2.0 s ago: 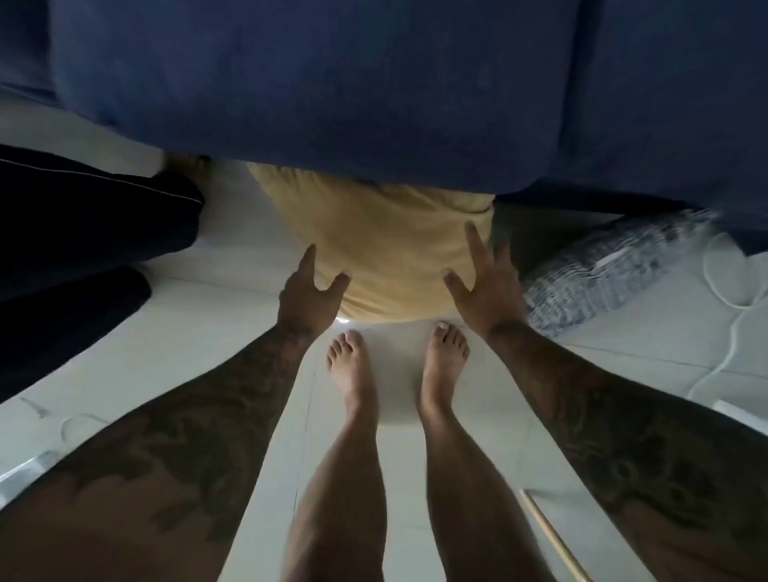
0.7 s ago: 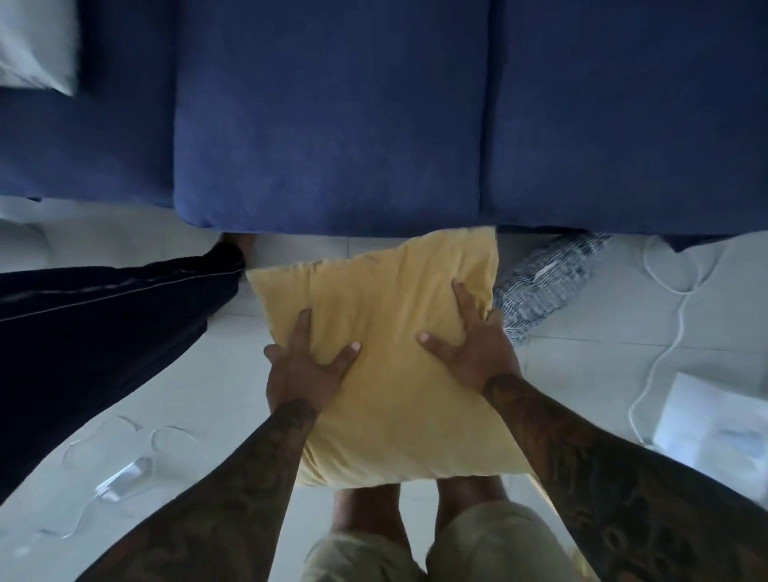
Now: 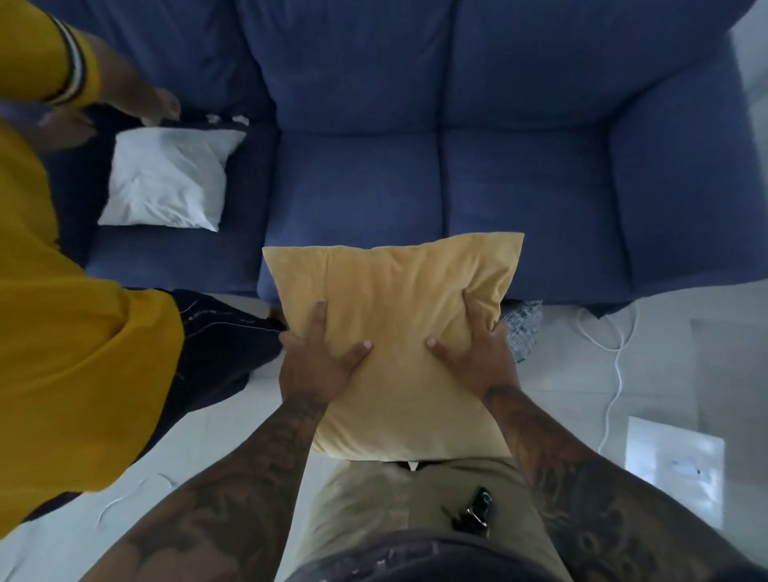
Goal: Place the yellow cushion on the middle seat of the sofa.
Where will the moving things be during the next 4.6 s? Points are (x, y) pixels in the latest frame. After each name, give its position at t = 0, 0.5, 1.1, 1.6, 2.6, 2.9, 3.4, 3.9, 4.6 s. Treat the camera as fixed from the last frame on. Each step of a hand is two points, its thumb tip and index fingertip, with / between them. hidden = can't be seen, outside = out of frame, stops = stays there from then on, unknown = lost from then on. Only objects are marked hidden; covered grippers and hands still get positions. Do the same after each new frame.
yellow cushion: (396, 346) (437, 335) (435, 292) (400, 222) (353, 176) (356, 186) stops
left hand: (371, 340)/(321, 301) (412, 330)/(351, 285) (410, 282)/(349, 244) (372, 194)/(327, 167) (329, 147)/(302, 139) (336, 153)/(307, 143) (347, 170)/(318, 155) (356, 189)/(322, 167) (344, 268)/(312, 229)
right hand: (425, 337)/(469, 287) (469, 330)/(516, 276) (466, 284)/(514, 230) (420, 196)/(472, 160) (362, 146)/(393, 126) (366, 157)/(397, 145) (376, 171)/(397, 156) (394, 190)/(414, 169) (381, 257)/(412, 231)

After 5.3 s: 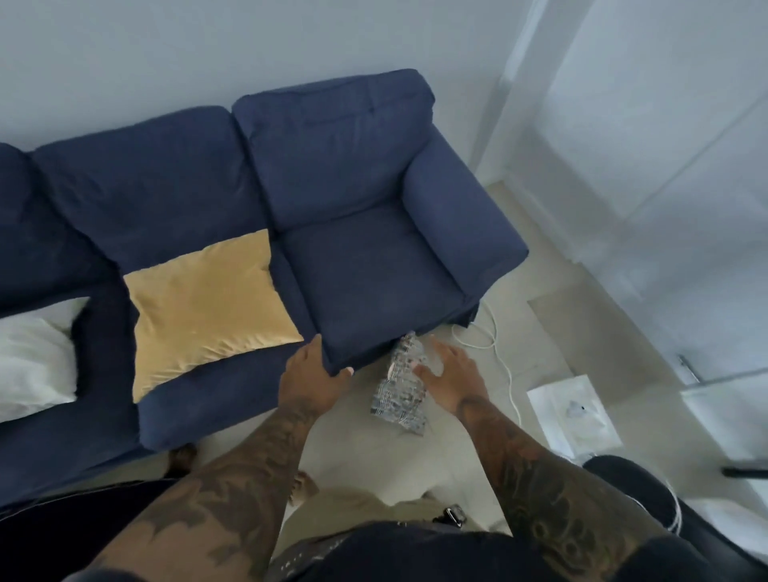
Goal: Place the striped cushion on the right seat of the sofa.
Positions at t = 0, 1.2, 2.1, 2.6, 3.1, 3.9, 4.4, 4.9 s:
black and white striped cushion: (402, 386) (402, 386) (402, 386) (402, 386) (402, 386) (399, 382) (424, 391) (444, 347)
left hand: (351, 368)/(324, 340) (421, 332)/(382, 306) (447, 334)/(402, 330) (454, 383)/(417, 383) (428, 402)/(399, 397) (400, 389)/(376, 391) (418, 390)/(387, 394) (430, 341)/(389, 346)
right hand: (414, 362)/(431, 334) (481, 324)/(492, 302) (491, 293)/(484, 274) (476, 350)/(470, 333) (436, 377)/(429, 355) (408, 379)/(403, 359) (430, 377)/(427, 359) (450, 326)/(445, 304)

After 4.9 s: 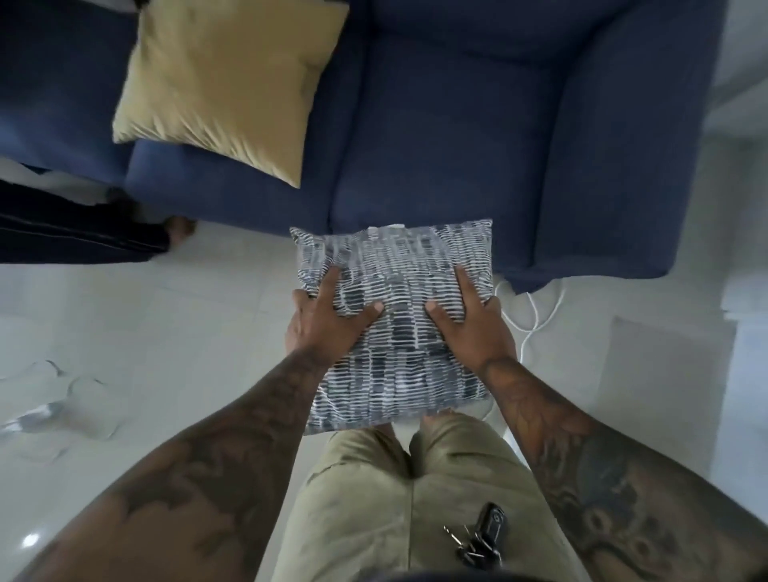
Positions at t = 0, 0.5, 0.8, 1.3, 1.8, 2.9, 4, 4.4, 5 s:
black and white striped cushion: (398, 322) (401, 323) (388, 302) (441, 282) (523, 205) (486, 21) (454, 105) (453, 113) (453, 115)
left hand: (384, 303)/(342, 267) (379, 295)/(322, 232) (364, 268)/(306, 201) (423, 234)/(359, 163) (504, 143)/(426, 89) outside (435, 97)/(407, 78) (452, 91)/(427, 76) (449, 81)/(418, 61)
right hand: (430, 301)/(459, 266) (442, 289)/(489, 235) (434, 261)/(493, 201) (500, 241)/(555, 186) (584, 158)/(621, 125) (536, 0)/outside (482, 105)/(508, 100) (470, 93)/(486, 89) (482, 91)/(505, 87)

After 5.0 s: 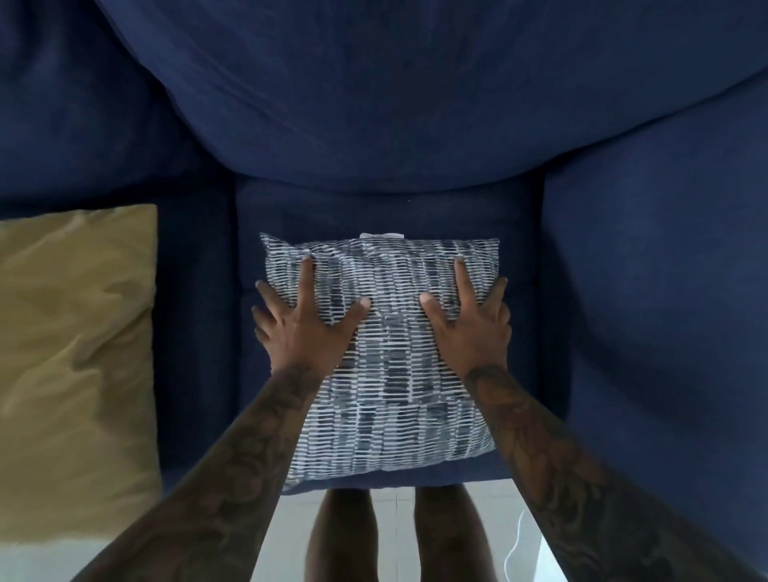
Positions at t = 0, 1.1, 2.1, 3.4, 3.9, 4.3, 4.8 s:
black and white striped cushion: (386, 354) (417, 287) (422, 141) (408, 156) (405, 191) (409, 189) (414, 183)
left hand: (366, 299)/(307, 259) (390, 281)/(297, 209) (398, 201)/(336, 122) (374, 235)/(322, 159) (378, 271)/(318, 203) (377, 245)/(335, 185) (391, 193)/(305, 141)
right hand: (424, 295)/(459, 260) (464, 271)/(543, 218) (468, 193)/(538, 136) (441, 197)/(486, 145) (438, 233)/(478, 175) (444, 267)/(480, 212) (465, 191)/(541, 152)

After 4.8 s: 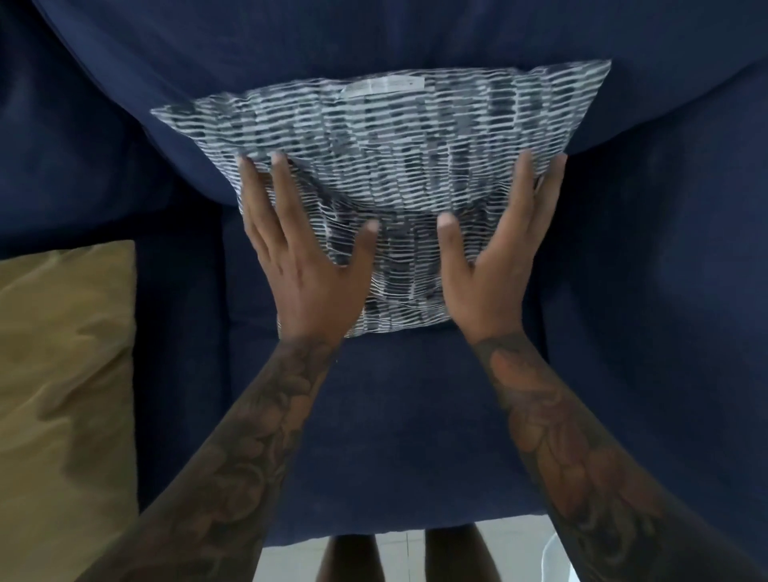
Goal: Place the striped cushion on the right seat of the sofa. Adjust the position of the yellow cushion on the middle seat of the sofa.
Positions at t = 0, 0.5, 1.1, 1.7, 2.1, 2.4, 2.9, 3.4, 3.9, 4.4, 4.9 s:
black and white striped cushion: (390, 202) (393, 196) (391, 201) (389, 202) (394, 223) stops
left hand: (369, 213)/(275, 165) (364, 183)/(265, 153) (376, 239)/(317, 204) (372, 310)/(320, 252) (333, 468)/(261, 367) outside/(79, 489) outside unknown
right hand: (447, 208)/(523, 163) (444, 178)/(522, 144) (424, 227)/(471, 194) (424, 300)/(444, 255) (419, 457)/(457, 371) outside/(452, 482) unknown

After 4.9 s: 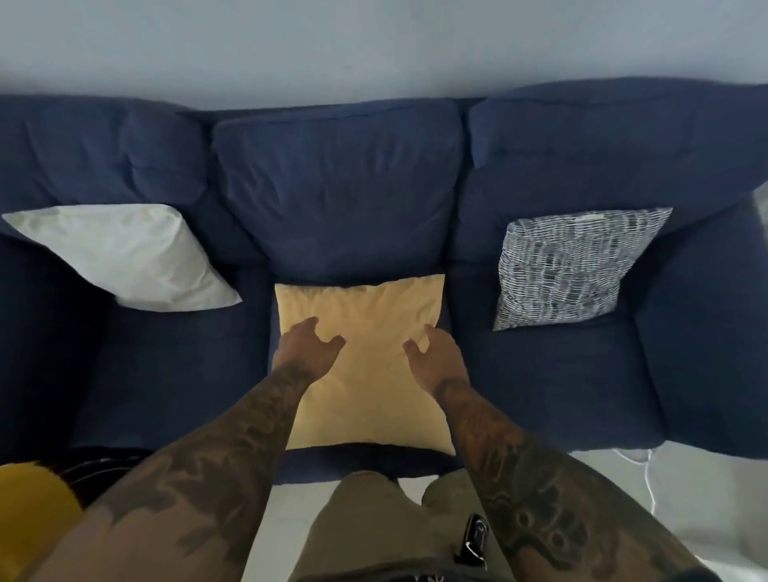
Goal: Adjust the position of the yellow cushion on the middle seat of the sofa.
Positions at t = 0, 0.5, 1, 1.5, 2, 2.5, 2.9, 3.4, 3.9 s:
yellow cushion: (366, 362) (366, 362) (365, 355) (364, 304) (365, 251) (363, 249) (363, 253) stops
left hand: (344, 333)/(313, 317) (318, 306)/(288, 317) (327, 289)/(289, 300) (323, 284)/(271, 278) (325, 233)/(272, 225) (346, 234)/(296, 220) (344, 242)/(296, 224) (351, 267)/(310, 250) (344, 294)/(302, 274)
right hand: (406, 339)/(428, 326) (396, 308)/(426, 306) (397, 282)/(431, 294) (395, 269)/(446, 257) (400, 226)/(447, 212) (377, 227)/(419, 206) (381, 234)/(423, 211) (375, 264)/(404, 240) (385, 292)/(415, 265)

